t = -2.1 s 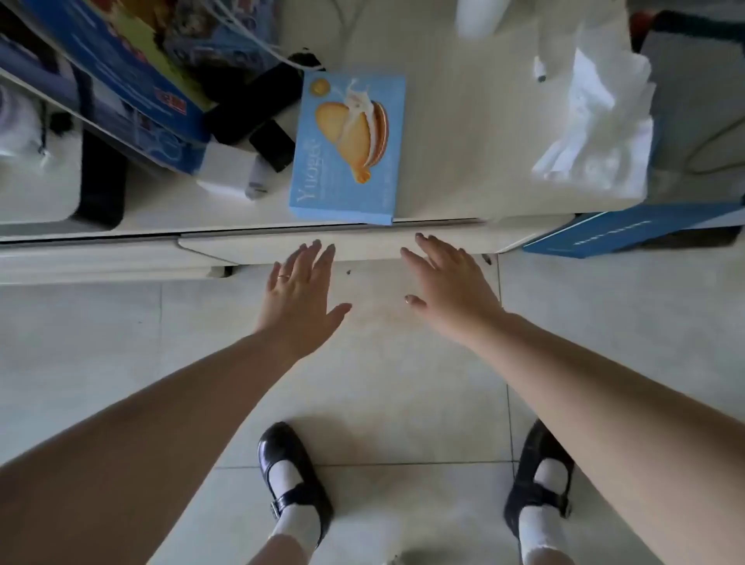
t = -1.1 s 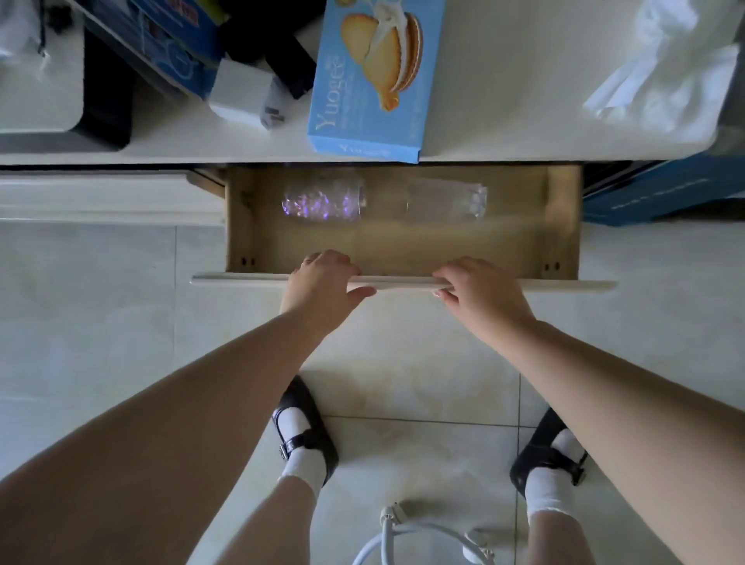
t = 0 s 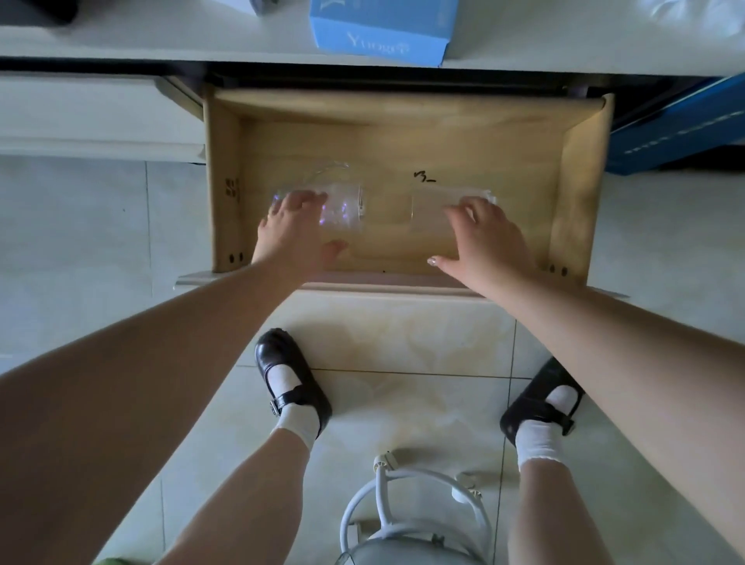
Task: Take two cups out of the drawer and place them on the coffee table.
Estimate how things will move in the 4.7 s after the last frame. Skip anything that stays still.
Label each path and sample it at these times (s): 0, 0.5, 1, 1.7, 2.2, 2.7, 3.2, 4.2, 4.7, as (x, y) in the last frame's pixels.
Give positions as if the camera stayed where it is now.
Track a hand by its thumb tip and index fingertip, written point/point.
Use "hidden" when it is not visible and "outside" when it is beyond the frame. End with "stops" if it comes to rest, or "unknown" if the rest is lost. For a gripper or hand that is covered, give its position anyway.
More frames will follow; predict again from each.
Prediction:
clear iridescent cup with handle: (324, 205) (322, 199) (86, 278) hidden hidden hidden hidden outside outside
frosted clear cup without handle: (448, 210) (437, 205) (349, 223) hidden hidden hidden hidden outside outside
left hand: (344, 243)/(323, 192) (339, 235)/(339, 174) (261, 295)/(161, 227) unknown
right hand: (431, 257)/(446, 207) (438, 231)/(434, 174) (384, 276)/(377, 162) unknown

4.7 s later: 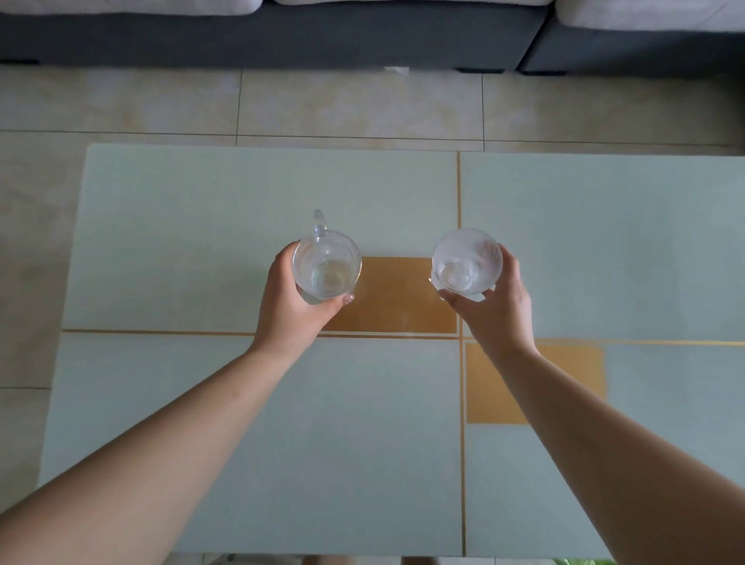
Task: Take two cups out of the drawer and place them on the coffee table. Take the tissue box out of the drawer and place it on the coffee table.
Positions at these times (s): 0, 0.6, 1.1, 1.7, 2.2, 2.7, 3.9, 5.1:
frosted clear cup without handle: (466, 263) (470, 267) (451, 256) stops
left hand: (349, 296)/(311, 246) (352, 296)/(300, 249) (404, 400)/(405, 388) outside outside outside outside outside
right hand: (439, 290)/(482, 244) (443, 294)/(500, 241) (491, 366)/(524, 320) outside outside outside outside outside

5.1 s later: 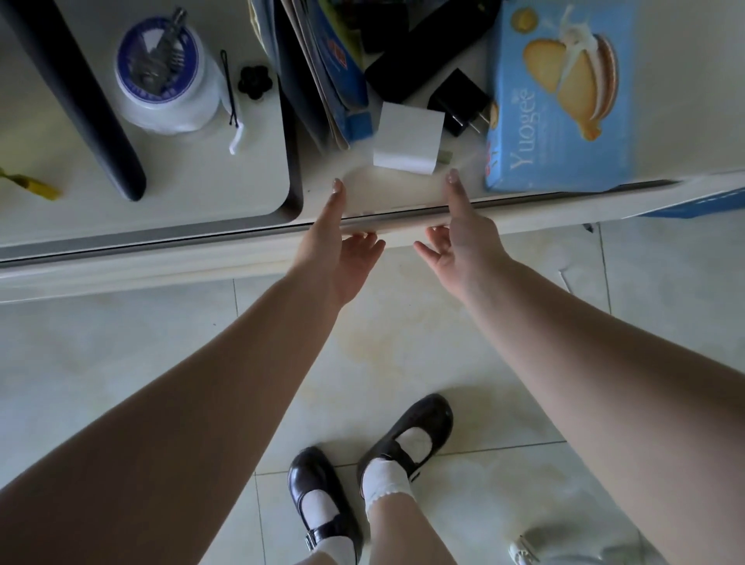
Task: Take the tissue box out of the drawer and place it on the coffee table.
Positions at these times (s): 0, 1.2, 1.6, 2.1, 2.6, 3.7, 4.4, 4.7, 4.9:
wooden TV cabinet drawer with white front: (512, 215) (505, 239) (505, 239) (505, 239) hidden hidden hidden hidden hidden
left hand: (347, 178)/(368, 214) (332, 276)/(337, 269) (115, 437)/(123, 422) outside outside outside outside outside outside
right hand: (445, 174)/(436, 210) (419, 259)/(416, 271) (255, 387)/(249, 388) outside outside outside outside outside outside

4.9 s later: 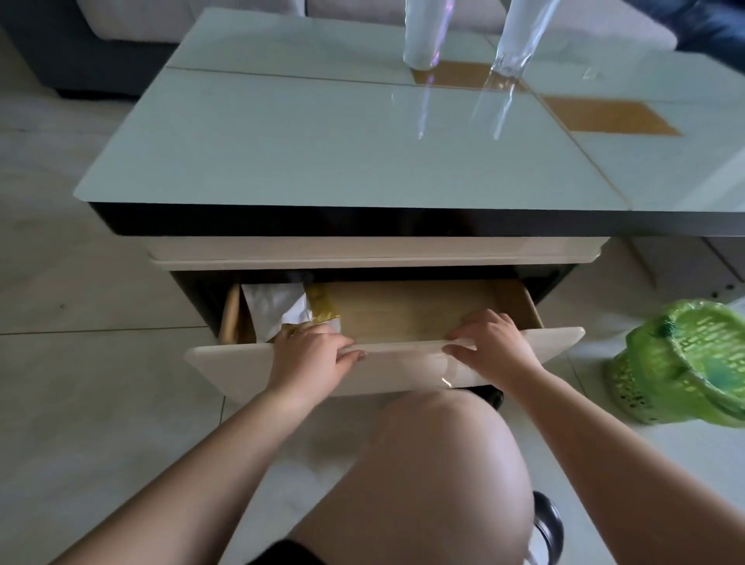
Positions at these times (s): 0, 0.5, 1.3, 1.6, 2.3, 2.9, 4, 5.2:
wooden coffee table drawer with notched cream front: (384, 330) (386, 365) (384, 355) (384, 355) (384, 355) (384, 355) (384, 355) (393, 377)
gold tissue pack: (291, 311) (291, 311) (294, 369) (296, 372) (309, 302) (372, 198) (355, 94) hidden
left hand: (363, 349)/(353, 345) (368, 405)/(348, 408) (276, 359)/(266, 360) (278, 361)/(286, 365) (254, 340)/(254, 309) (332, 147)/(343, 125) (344, 46)/(350, 43) (359, 433)/(385, 451)
right hand: (443, 346)/(445, 336) (449, 397)/(459, 400) (323, 363)/(333, 349) (305, 363)/(320, 367) (319, 326)/(329, 309) (409, 144)/(388, 176) (385, 56)/(377, 77) (453, 414)/(437, 455)

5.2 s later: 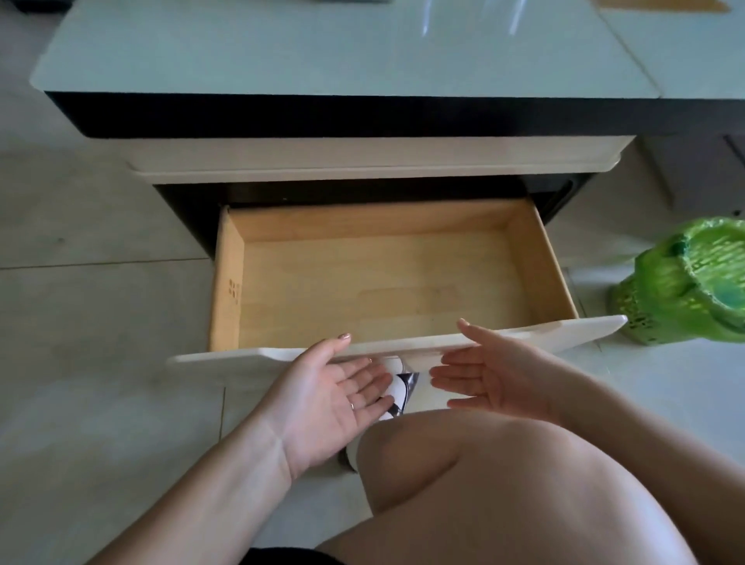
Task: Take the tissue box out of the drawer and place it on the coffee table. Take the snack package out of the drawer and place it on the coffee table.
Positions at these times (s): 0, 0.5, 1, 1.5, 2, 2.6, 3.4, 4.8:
wooden coffee table drawer with notched cream front: (390, 285) (387, 251) (384, 221) (385, 212) (385, 212) hidden hidden hidden
left hand: (357, 339)/(383, 357) (327, 266)/(363, 293) (334, 204)/(354, 219) (402, 197)/(412, 196) outside unknown
right hand: (452, 323)/(435, 364) (436, 249)/(422, 305) (415, 194)/(404, 233) (462, 205)/(452, 204) outside unknown

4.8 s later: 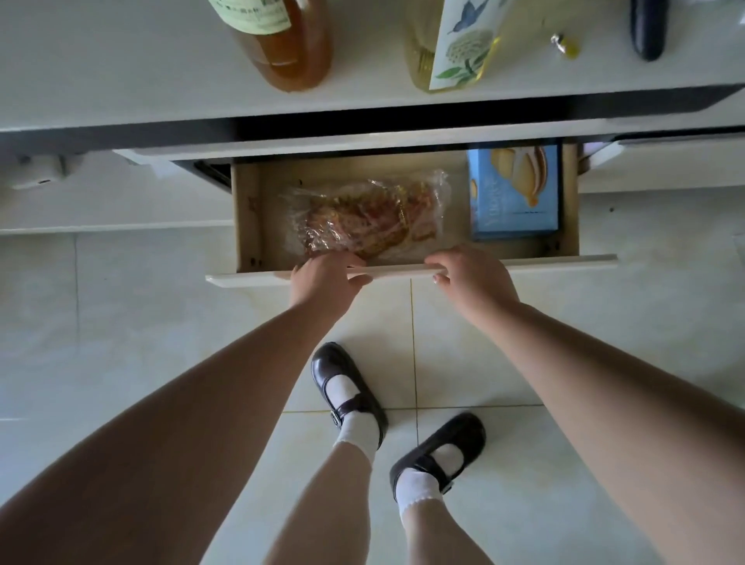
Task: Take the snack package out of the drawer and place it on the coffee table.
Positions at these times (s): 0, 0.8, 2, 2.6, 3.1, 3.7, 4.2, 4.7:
wooden TV cabinet drawer with white front: (407, 215) (408, 238) stops
clear package of orange snacks: (367, 218) (373, 269) (257, 413) outside outside outside outside outside
left hand: (366, 270)/(361, 258) (346, 279)/(324, 267) (139, 484)/(144, 507) outside outside outside outside outside
right hand: (436, 271)/(426, 252) (429, 252)/(461, 244) (320, 362)/(332, 337) outside unknown

